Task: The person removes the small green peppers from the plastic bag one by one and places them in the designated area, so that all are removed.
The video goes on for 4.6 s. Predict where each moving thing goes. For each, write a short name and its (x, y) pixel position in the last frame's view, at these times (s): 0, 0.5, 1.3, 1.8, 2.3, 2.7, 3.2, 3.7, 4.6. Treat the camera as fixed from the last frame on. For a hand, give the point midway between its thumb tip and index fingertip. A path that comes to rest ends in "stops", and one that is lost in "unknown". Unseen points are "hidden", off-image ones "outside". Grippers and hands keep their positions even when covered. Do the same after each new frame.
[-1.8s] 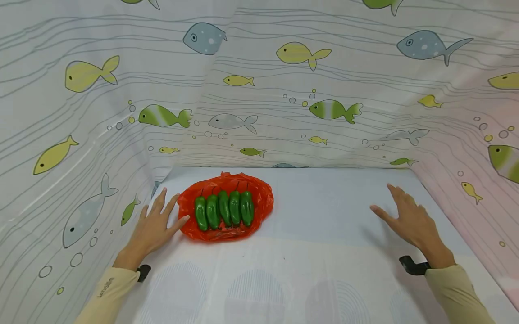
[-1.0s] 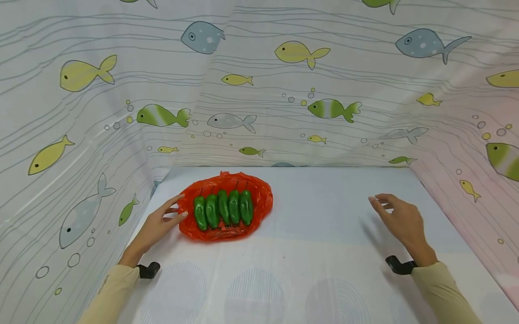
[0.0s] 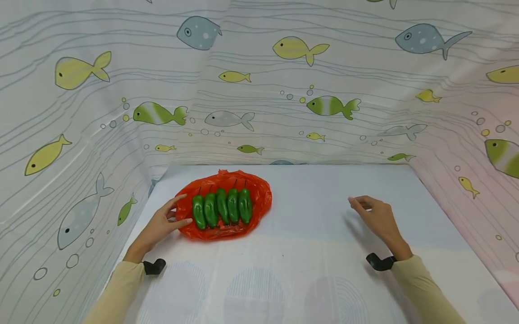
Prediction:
right hand: (348, 201) (332, 198) (304, 197) (283, 196) (263, 202) (251, 201) (243, 198) (241, 197) (237, 198)

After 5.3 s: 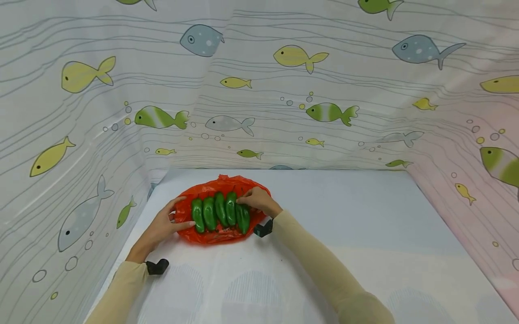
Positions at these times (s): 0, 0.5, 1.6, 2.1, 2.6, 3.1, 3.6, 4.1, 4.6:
small green pepper: (242, 217) (239, 217) (259, 210) (272, 208) (283, 210) (293, 209) (302, 208) (306, 207) (308, 205)
right hand: (233, 204) (229, 201) (249, 192) (263, 191) (275, 192) (286, 192) (295, 191) (300, 190) (301, 189)

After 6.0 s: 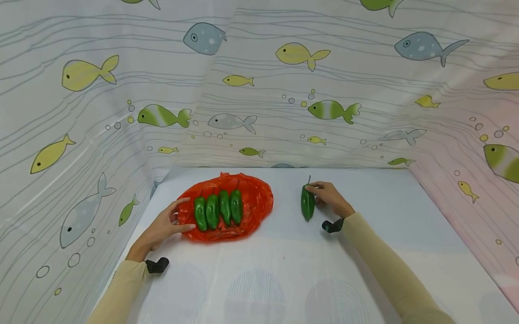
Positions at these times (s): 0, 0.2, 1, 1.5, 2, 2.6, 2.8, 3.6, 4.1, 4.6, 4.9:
right hand: (303, 188) (305, 188) (307, 187) (309, 183) (299, 180) (281, 184) (275, 184) (252, 193) (242, 194) stops

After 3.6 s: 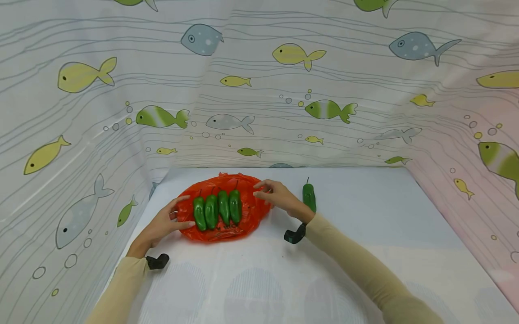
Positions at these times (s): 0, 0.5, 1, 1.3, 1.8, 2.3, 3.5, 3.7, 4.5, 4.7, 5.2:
right hand: (250, 192) (240, 194) (237, 195) (238, 195) (234, 195) (231, 195) (226, 203) (225, 198) (229, 192) (232, 190) (236, 182)

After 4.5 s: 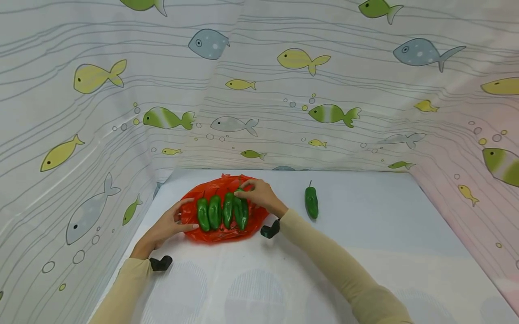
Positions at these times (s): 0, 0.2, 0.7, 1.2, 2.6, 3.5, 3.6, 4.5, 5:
small green pepper: (241, 211) (243, 209) (247, 203) (252, 201) (282, 198) (300, 198) (303, 198) (319, 198) (323, 199)
right hand: (232, 193) (235, 191) (239, 184) (244, 184) (273, 182) (294, 181) (296, 181) (313, 181) (318, 182)

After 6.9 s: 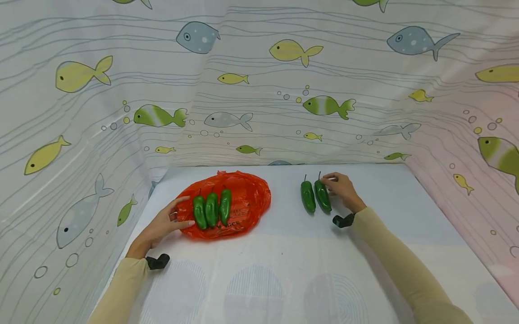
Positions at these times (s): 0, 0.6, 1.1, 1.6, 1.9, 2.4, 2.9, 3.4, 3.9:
right hand: (319, 179) (309, 175) (295, 176) (281, 178) (272, 180) (257, 185) (242, 190) (229, 193) (226, 191)

